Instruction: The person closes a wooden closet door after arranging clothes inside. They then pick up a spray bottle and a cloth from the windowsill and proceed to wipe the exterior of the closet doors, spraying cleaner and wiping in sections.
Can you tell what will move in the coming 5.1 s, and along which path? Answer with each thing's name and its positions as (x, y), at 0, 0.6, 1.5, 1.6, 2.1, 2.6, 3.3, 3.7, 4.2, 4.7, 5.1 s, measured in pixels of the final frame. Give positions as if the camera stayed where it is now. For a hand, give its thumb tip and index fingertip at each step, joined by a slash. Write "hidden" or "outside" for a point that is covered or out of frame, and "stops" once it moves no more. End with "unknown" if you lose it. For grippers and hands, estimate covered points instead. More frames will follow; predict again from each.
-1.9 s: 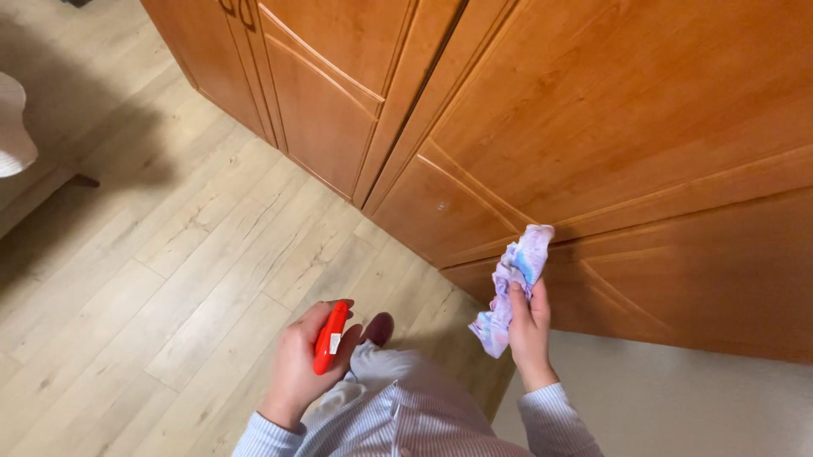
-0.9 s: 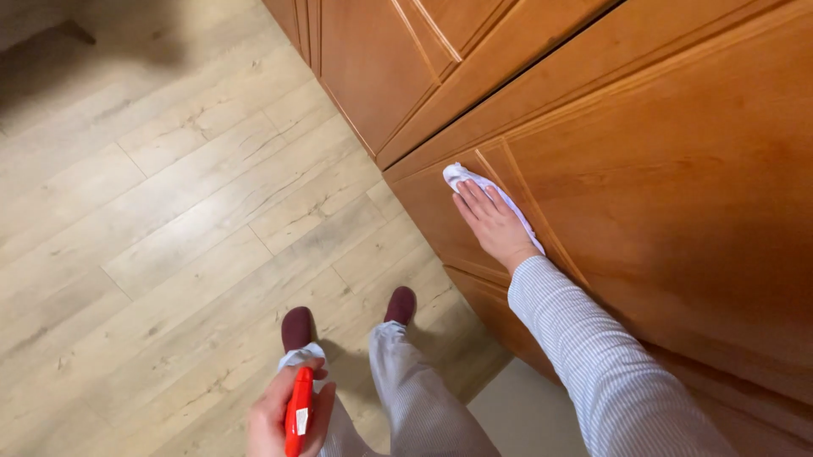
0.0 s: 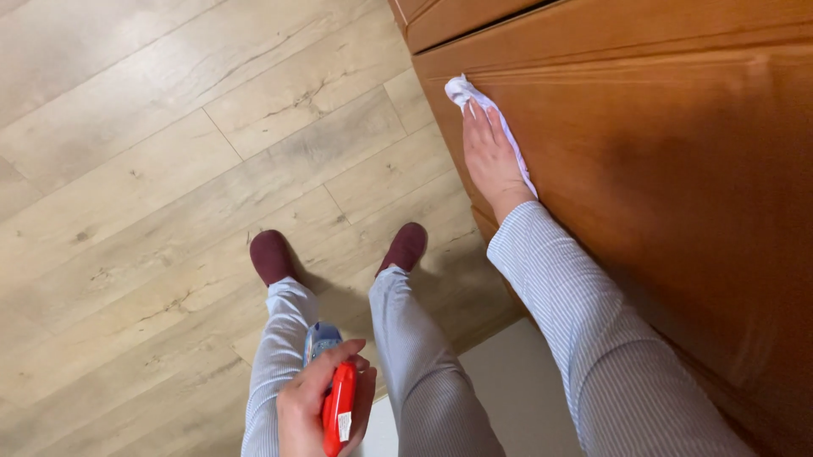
spray bottle with red trigger head: (335, 391) (342, 340) (347, 337) (347, 343) (332, 370) (324, 379) (312, 379) (313, 385) (309, 355) (317, 327) (322, 314)
purple and pink cloth: (486, 117) (463, 126) (498, 197) (506, 201) (574, 211) (624, 134) (690, 94) (504, 46) (433, 64) (419, 72) (464, 170)
left hand: (372, 371)/(364, 348) (368, 335)/(365, 320) (377, 329)/(376, 306) (369, 345)/(378, 311) (372, 356)/(375, 328) (369, 358)/(368, 331) (356, 355)/(353, 331) (355, 360)/(349, 333) (341, 334)/(332, 319) (336, 321)/(336, 308) (346, 309)/(341, 296)
right hand: (475, 144)/(465, 111) (452, 148)/(449, 127) (489, 215)/(487, 201) (495, 219)/(493, 202) (570, 234)/(559, 205) (586, 147)/(573, 127) (659, 139)/(683, 79) (498, 85)/(488, 38) (431, 93)/(424, 59) (418, 97)/(414, 73) (460, 187)/(461, 173)

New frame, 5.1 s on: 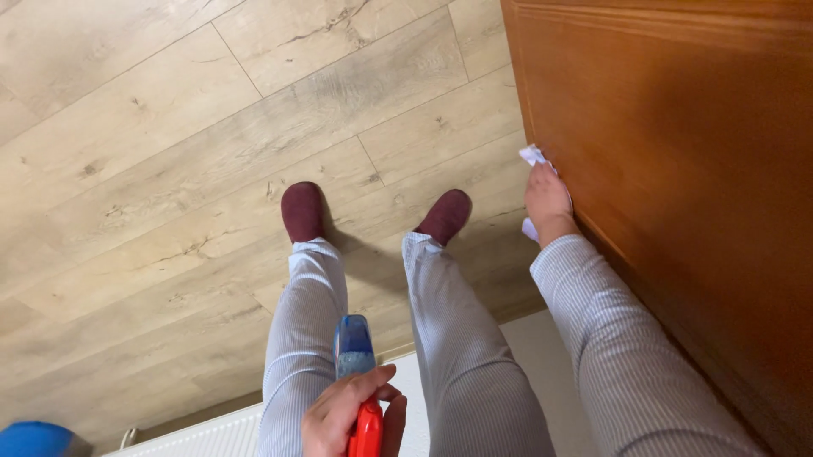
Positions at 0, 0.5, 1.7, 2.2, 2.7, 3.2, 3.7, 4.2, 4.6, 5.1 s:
spray bottle with red trigger head: (363, 401) outside hidden hidden hidden hidden hidden hidden hidden hidden
purple and pink cloth: (537, 168) (617, 230) hidden hidden hidden hidden hidden hidden hidden hidden
left hand: (398, 392)/(394, 374) outside unknown
right hand: (531, 188)/(533, 170) (592, 283)/(617, 227) unknown

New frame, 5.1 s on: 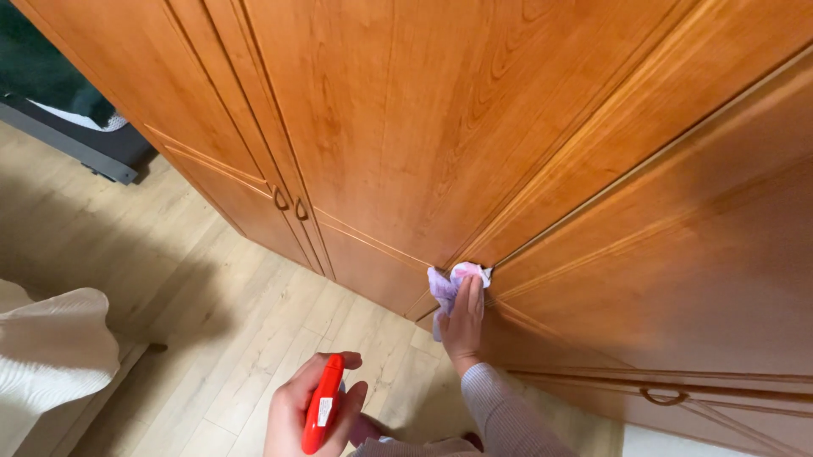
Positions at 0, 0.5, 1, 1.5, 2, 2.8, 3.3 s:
spray bottle with red trigger head: (324, 404) (301, 404) (250, 400) (179, 284) (133, 185) (148, 164) (169, 148)
purple and pink cloth: (455, 289) (496, 294) (525, 241) (334, 158) (320, 184) outside (388, 155)
left hand: (360, 389)/(363, 374) (342, 386)/(338, 366) (303, 374)/(268, 394) (225, 263)/(221, 251) (177, 176)/(184, 166) (179, 176)/(189, 165) (201, 162)/(211, 149)
right hand: (443, 306)/(471, 272) (507, 306)/(537, 268) (529, 251)/(577, 228) (331, 179)/(324, 147) (324, 197)/(316, 189) outside (384, 158)/(374, 147)

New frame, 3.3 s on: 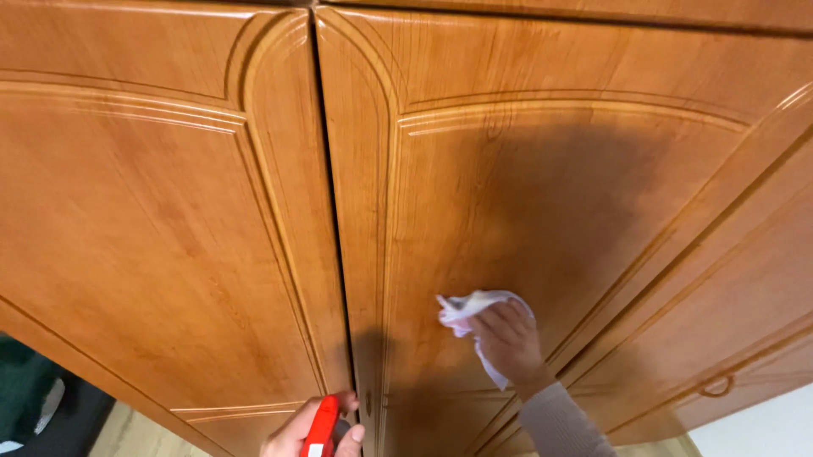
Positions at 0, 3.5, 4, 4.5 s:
spray bottle with red trigger head: (324, 429) hidden (327, 405) (297, 421)
purple and pink cloth: (483, 320) (512, 185) (484, 169) (444, 212)
right hand: (480, 324)/(467, 318) (531, 163)/(508, 135) (481, 147)/(469, 98) (435, 215)/(433, 164)

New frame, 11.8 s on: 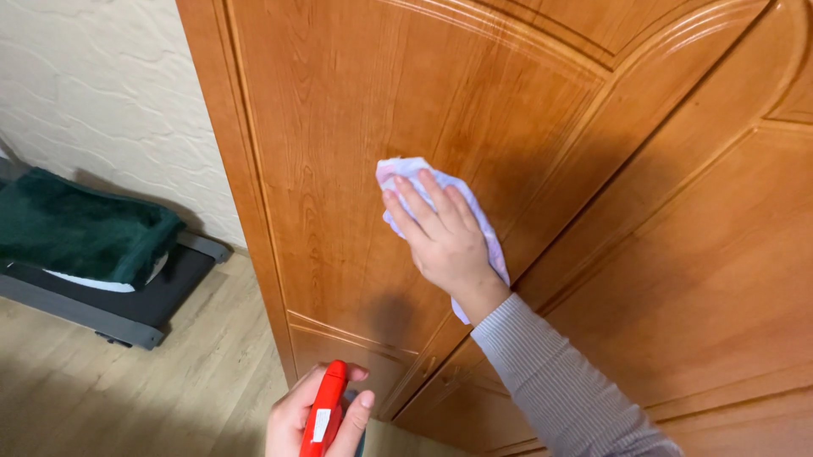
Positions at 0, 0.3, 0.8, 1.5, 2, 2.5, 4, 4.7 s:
spray bottle with red trigger head: (327, 411) (313, 423) (273, 433) (233, 440) (214, 453) (223, 456) (255, 451) (305, 420)
purple and pink cloth: (434, 216) (416, 250) (492, 235) (384, 163) (370, 242) (452, 263) (402, 296) (433, 281)
left hand: (372, 394)/(366, 381) (361, 400)/(355, 386) (323, 412)/(317, 399) (282, 421)/(278, 411) (264, 429)/(261, 417) (274, 434)/(272, 420) (303, 420)/(295, 409) (341, 379)/(335, 372)
right hand: (404, 222)/(389, 194) (406, 264)/(375, 247) (480, 222)/(459, 199) (374, 156)/(334, 124) (359, 254)/(335, 242) (433, 261)/(414, 247) (400, 312)/(381, 302) (426, 288)/(409, 275)

